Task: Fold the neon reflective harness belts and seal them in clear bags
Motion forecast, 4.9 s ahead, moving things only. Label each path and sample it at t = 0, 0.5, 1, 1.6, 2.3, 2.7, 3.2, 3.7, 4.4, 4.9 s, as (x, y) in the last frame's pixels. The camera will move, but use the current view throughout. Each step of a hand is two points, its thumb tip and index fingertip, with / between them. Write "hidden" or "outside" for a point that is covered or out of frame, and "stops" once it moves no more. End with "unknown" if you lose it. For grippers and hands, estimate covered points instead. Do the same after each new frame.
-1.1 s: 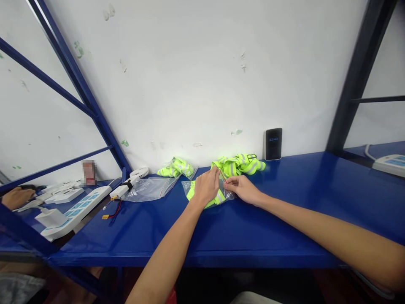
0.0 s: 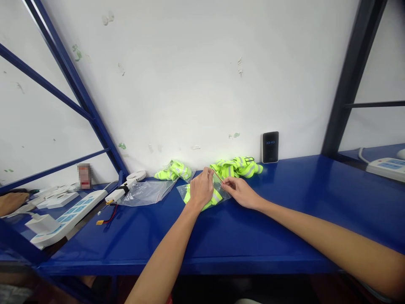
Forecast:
neon harness belt packed in clear bag: (204, 194) (204, 193) (206, 193) (205, 190) (207, 192) (206, 193) (207, 194) (200, 190) (162, 169) (162, 167)
left hand: (211, 172)/(212, 173) (211, 171)/(212, 172) (215, 173)/(216, 174) (209, 170)/(211, 171) (209, 170)/(211, 170) (210, 171)/(212, 172) (214, 174)/(215, 174) (208, 173)/(208, 167) (167, 174)/(164, 168) (164, 170)/(159, 160)
right hand: (220, 183)/(223, 189) (221, 183)/(223, 188) (221, 182)/(225, 187) (222, 184)/(225, 189) (223, 184)/(223, 189) (219, 187)/(231, 193) (219, 190)/(228, 195) (212, 184)/(219, 191) (205, 167)/(202, 163) (219, 177)/(218, 162)

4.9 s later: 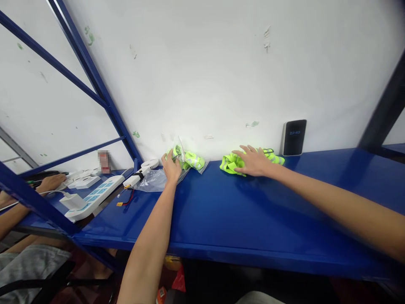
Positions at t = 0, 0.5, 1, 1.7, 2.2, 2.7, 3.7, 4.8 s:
neon reflective harness belt with black buckle: (235, 164) (239, 164) (238, 166) (230, 187) (245, 196) (257, 218) (262, 225) (261, 236)
left hand: (177, 159)/(172, 149) (177, 161)/(177, 149) (209, 167)/(218, 164) (212, 162)/(215, 167) (226, 169)/(227, 157) (226, 171)/(225, 170) (234, 173)/(237, 165) (226, 160)/(234, 161)
right hand: (235, 169)/(233, 153) (255, 179)/(240, 175) (238, 164)/(236, 158) (239, 185)/(229, 170) (246, 159)/(242, 157) unknown

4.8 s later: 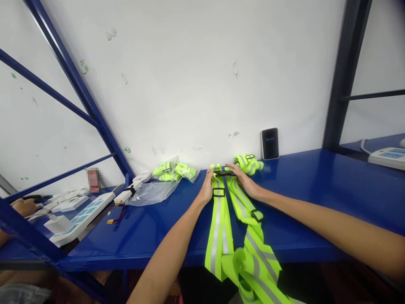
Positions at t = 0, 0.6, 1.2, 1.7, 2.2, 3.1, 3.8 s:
neon reflective harness belt with black buckle: (235, 228) (235, 227) (234, 226) (233, 226) (233, 226) (237, 224) (231, 208)
left hand: (212, 169)/(220, 169) (214, 167)/(221, 167) (216, 172)/(217, 171) (219, 174)/(218, 175) unknown
right hand: (232, 169)/(223, 165) (226, 172)/(228, 173) (236, 177)/(232, 171) (229, 175)/(228, 174) (227, 175)/(223, 163) (230, 167)/(224, 166) (229, 176)/(229, 164)

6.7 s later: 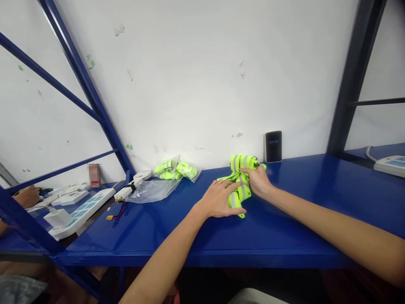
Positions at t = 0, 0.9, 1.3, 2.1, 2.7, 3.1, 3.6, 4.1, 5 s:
neon reflective harness belt with black buckle: (239, 182) (221, 188) (234, 185) (237, 185) (238, 181) (230, 181) (226, 187) (226, 186) (223, 177)
left hand: (247, 215)/(247, 185) (211, 194)/(213, 183) (224, 202)/(243, 199) (225, 213)/(235, 193) (228, 202)/(234, 195) (232, 194)/(221, 201) (225, 198)/(218, 185) (217, 194)/(219, 172) (216, 185)/(212, 169)
right hand: (238, 168)/(242, 162) (234, 184)/(225, 175) (234, 175)/(236, 172) (235, 177)/(234, 175) (238, 173)/(238, 168) (240, 176)/(229, 163) (241, 189)/(225, 181) (229, 189)/(228, 171) (233, 180)/(229, 163)

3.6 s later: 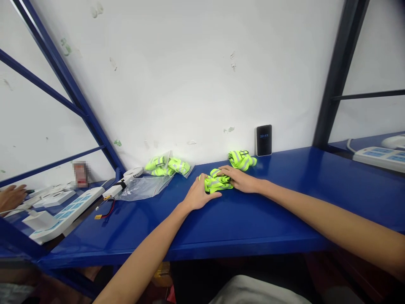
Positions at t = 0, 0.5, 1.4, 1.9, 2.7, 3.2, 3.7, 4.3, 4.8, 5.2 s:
neon reflective harness belt with black buckle: (218, 182) (217, 181) (214, 172) (211, 171) (216, 181) (218, 182) (216, 183) (213, 188) (214, 189) (214, 184)
left hand: (217, 193)/(210, 180) (209, 189)/(211, 168) (207, 180)/(204, 164) (206, 178)/(196, 166) (221, 187)/(218, 185) (222, 197)/(218, 169) (214, 177)/(210, 180) (207, 172)/(208, 181) (208, 178)/(209, 185) (207, 173)/(207, 176)
right hand: (232, 183)/(216, 176) (221, 184)/(219, 166) (224, 175)/(220, 158) (223, 170)/(222, 153) (220, 167)/(210, 160) (215, 175)/(208, 174) unknown

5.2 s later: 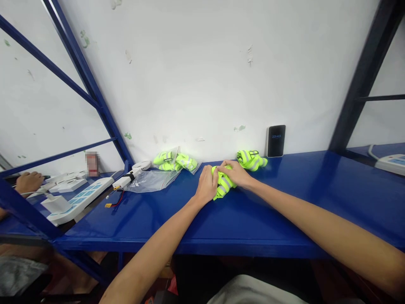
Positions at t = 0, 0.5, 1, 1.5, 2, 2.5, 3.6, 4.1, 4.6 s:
neon reflective harness belt with black buckle: (223, 182) (218, 178) (217, 181) (228, 175) (226, 173) (230, 171) (230, 173) stops
clear plastic zip bag: (152, 180) (152, 180) (152, 180) (155, 180) (190, 175) (199, 180) (204, 186) (205, 180) (206, 180)
left hand: (216, 169)/(216, 173) (209, 163)/(210, 179) (205, 165)/(212, 175) (166, 181)/(164, 183) (202, 174)/(203, 177) (215, 173)/(215, 177) (227, 186)/(221, 165) (235, 186)/(230, 162) (234, 190)/(229, 164)
right hand: (217, 166)/(222, 171) (217, 163)/(214, 160) (213, 174)/(214, 174) (227, 164)/(230, 167) (226, 158)/(228, 165) (232, 159)/(231, 162) (228, 160)/(230, 164) (229, 156)/(230, 165) (231, 155)/(226, 157)

